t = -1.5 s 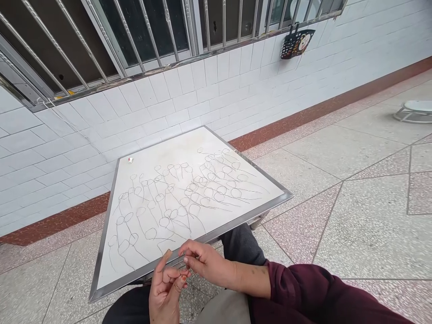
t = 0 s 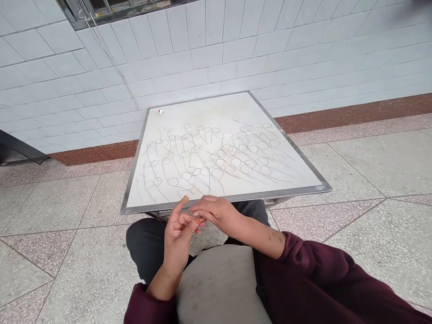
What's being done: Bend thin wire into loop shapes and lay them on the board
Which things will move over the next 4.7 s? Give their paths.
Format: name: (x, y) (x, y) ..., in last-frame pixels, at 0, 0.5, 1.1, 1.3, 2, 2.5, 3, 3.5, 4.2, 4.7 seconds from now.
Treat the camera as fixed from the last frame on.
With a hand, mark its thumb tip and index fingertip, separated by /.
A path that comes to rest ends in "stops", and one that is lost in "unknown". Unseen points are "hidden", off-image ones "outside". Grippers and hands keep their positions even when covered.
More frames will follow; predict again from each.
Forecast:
thin wire piece: (195, 217) (191, 215) (193, 217) (190, 215) (185, 215) (185, 216) (188, 215) (186, 211) (191, 198) (182, 189)
left hand: (196, 220)/(185, 199) (189, 222)/(179, 202) (193, 224)/(184, 204) (192, 224)/(183, 204) (183, 219)/(172, 203) (183, 217)/(172, 202) (188, 220)/(177, 203) (180, 214)/(168, 200) (187, 199)/(176, 190) (184, 193)/(172, 185)
right hand: (195, 214)/(189, 212) (198, 210)/(189, 208) (195, 210)/(191, 214) (194, 209)/(192, 214) (193, 216)/(187, 210) (194, 217)/(194, 216) (197, 208)/(194, 210) (189, 224)/(189, 217) (202, 215)/(202, 217) (217, 207)/(217, 211)

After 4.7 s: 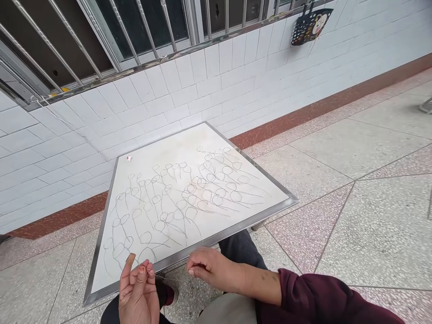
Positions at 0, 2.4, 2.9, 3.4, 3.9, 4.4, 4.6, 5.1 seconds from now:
thin wire piece: hidden hidden hidden (210, 180) (216, 161) (207, 184) (198, 218) (194, 246)
left hand: (147, 266)/(135, 256) (176, 237)/(174, 234) (179, 238)/(178, 233) (175, 244)/(175, 238) (170, 255)/(170, 246) (168, 267)/(168, 253) (160, 264)/(160, 250) (171, 254)/(175, 235)
right hand: (189, 271)/(190, 276) (209, 186)/(208, 189) (208, 187)/(207, 188) (212, 179)/(210, 182) (219, 159)/(218, 160) (210, 183)/(208, 183) (202, 215)/(200, 218) (191, 240)/(190, 245)

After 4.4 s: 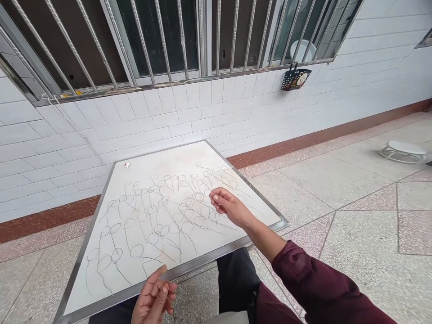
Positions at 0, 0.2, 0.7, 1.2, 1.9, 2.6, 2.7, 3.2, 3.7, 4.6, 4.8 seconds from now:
thin wire piece: (211, 198) (202, 231) (196, 261) (188, 273) (181, 285) (182, 274) (184, 280) (176, 286) (175, 287) (187, 302) (188, 301)
left hand: (166, 283)/(164, 269) (160, 277)/(159, 263) (173, 267)/(175, 248) (175, 278)/(176, 260) (174, 277)/(165, 255) (177, 288)/(172, 260) (176, 290)/(170, 260) (166, 290)/(158, 262) (166, 298)/(150, 265) (177, 314)/(187, 293) (180, 314)/(194, 293)
right hand: (214, 197)/(211, 198) (206, 228)/(203, 231) (193, 254)/(190, 260) (188, 270)/(188, 278) (188, 292)/(181, 287) (194, 269)/(193, 273) (195, 269)/(193, 273) (192, 273)/(187, 279) (188, 278)/(185, 285) (188, 307)/(189, 322) (188, 304)/outside

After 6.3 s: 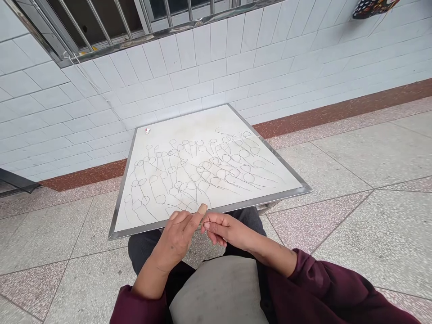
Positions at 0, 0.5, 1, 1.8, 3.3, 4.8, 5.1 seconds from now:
left hand: (190, 223)/(204, 207) (182, 220)/(197, 202) (180, 219)/(192, 199) (187, 225)/(207, 210) (203, 221)/(186, 201) (201, 226)/(188, 208) (204, 230)/(192, 209)
right hand: (203, 223)/(203, 233) (211, 228)/(210, 234) (213, 223)/(209, 221) (207, 227)/(206, 235) (210, 211)/(210, 220) (207, 220)/(202, 218) (206, 217)/(199, 217)

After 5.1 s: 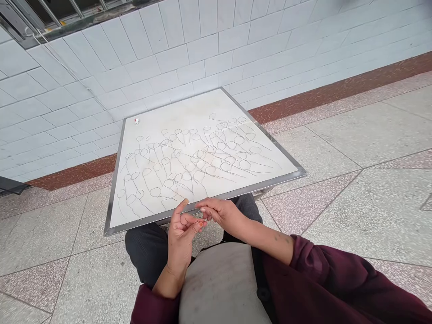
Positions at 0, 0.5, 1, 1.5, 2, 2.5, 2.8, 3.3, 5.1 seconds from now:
thin wire piece: (201, 215) (198, 215) (190, 212) (183, 213) (182, 226) (178, 226) (177, 220) (158, 223) hidden
left hand: (199, 221)/(186, 201) (196, 221)/(186, 203) (188, 219)/(176, 203) (178, 217)/(169, 205) (173, 225)/(169, 213) (174, 228)/(166, 215) (174, 226)/(164, 215) (160, 225)/(147, 215) unknown
right hand: (201, 208)/(194, 209) (199, 206)/(194, 210) (196, 209)/(192, 209) (194, 223)/(193, 226) (192, 235)/(193, 237) (186, 237)/(186, 238) (186, 237)/(185, 236) (199, 227)/(200, 231) (228, 153)/(228, 156)

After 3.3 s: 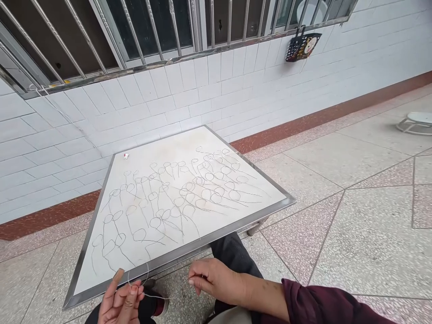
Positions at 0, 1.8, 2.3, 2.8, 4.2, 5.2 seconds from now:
thin wire piece: (139, 281) hidden hidden (149, 272) (110, 316) (128, 290)
bunch of wire loops: (126, 225) (126, 225) (126, 225) (126, 225) (127, 228) (180, 197)
right hand: (191, 282)/(193, 289) (218, 184)/(218, 188) (180, 247)/(177, 239) (187, 241)/(183, 241) (108, 264)/(105, 255) (171, 208)/(167, 202)

